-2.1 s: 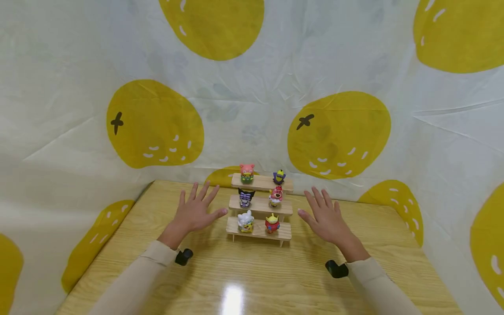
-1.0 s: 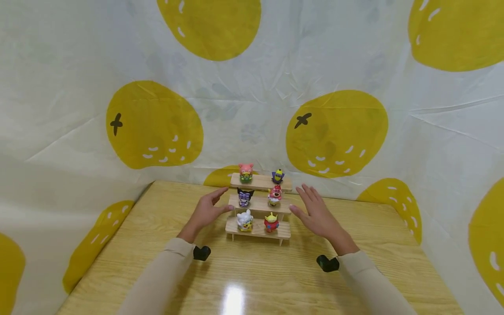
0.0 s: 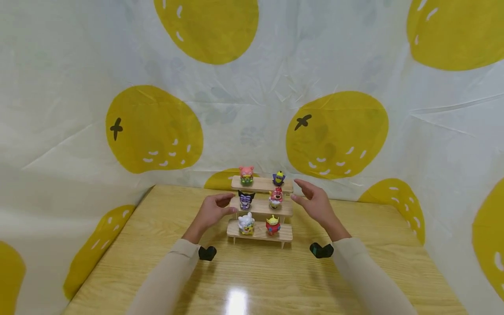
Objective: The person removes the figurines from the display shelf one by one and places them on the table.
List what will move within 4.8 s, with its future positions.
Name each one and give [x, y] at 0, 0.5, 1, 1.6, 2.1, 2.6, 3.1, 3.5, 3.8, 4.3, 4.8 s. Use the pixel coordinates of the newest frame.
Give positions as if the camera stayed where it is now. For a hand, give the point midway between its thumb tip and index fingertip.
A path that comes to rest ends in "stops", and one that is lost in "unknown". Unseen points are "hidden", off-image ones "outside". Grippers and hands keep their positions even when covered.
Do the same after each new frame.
dark blue and yellow alien figurine: [279, 179] [279, 179] [279, 179] [279, 179] [278, 179] [280, 177] [284, 177] [289, 177] [291, 177] [295, 179] [301, 181]
right hand: [298, 188] [296, 181] [290, 176] [282, 175] [282, 174] [284, 173] [289, 172] [293, 173] [297, 173] [301, 174] [307, 176]

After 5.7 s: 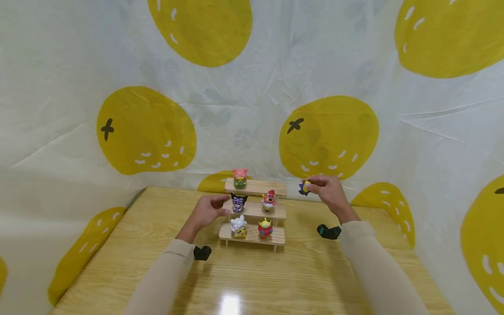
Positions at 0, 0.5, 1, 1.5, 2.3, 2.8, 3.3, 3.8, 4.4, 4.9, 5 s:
dark blue and yellow alien figurine: [305, 187] [309, 189] [315, 192] [320, 196] [325, 201] [330, 205] [331, 208] [333, 209] [336, 211] stops
right hand: [310, 184] [315, 186] [320, 188] [325, 191] [331, 197] [336, 200] [339, 204] [339, 204] [342, 207] stops

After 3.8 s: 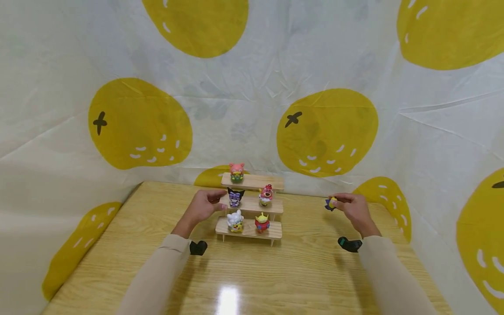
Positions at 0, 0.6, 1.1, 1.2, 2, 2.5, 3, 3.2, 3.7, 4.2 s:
dark blue and yellow alien figurine: [331, 204] [334, 206] [334, 207] [334, 207] [334, 211] [334, 212] [333, 214] stops
right hand: [337, 199] [340, 202] [341, 203] [341, 204] [341, 207] [340, 209] [340, 211] stops

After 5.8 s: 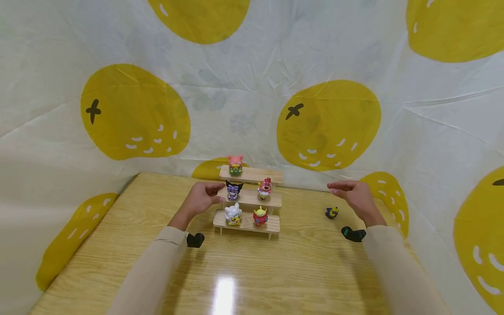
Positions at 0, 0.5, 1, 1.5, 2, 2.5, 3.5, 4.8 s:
right hand: [336, 189] [325, 181] [310, 174] [294, 170] [286, 168] [281, 163] [262, 160] [236, 161]

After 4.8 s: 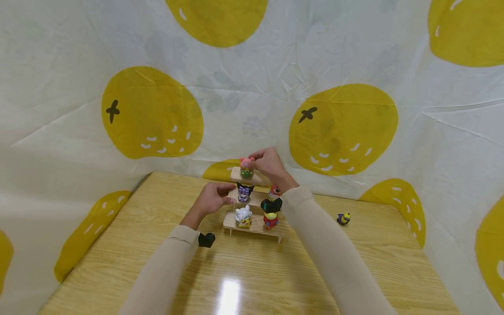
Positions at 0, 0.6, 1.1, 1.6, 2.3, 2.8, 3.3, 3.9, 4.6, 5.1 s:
pink and green figurine: [247, 167] [247, 167] [249, 167] [253, 165] [260, 165] [264, 166] [269, 166] [274, 166] [283, 166] [289, 166]
right hand: [248, 163] [249, 164] [252, 163] [255, 163] [262, 163] [265, 163] [271, 164] [277, 163] [286, 163] [292, 163]

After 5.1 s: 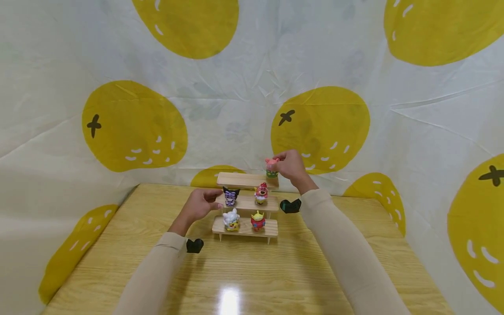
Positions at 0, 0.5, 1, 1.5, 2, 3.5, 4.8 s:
pink and green figurine: [272, 167] [277, 169] [284, 172] [290, 174] [297, 177] [308, 184] [310, 191]
right hand: [274, 165] [280, 165] [287, 168] [294, 171] [300, 174] [313, 181] [315, 187]

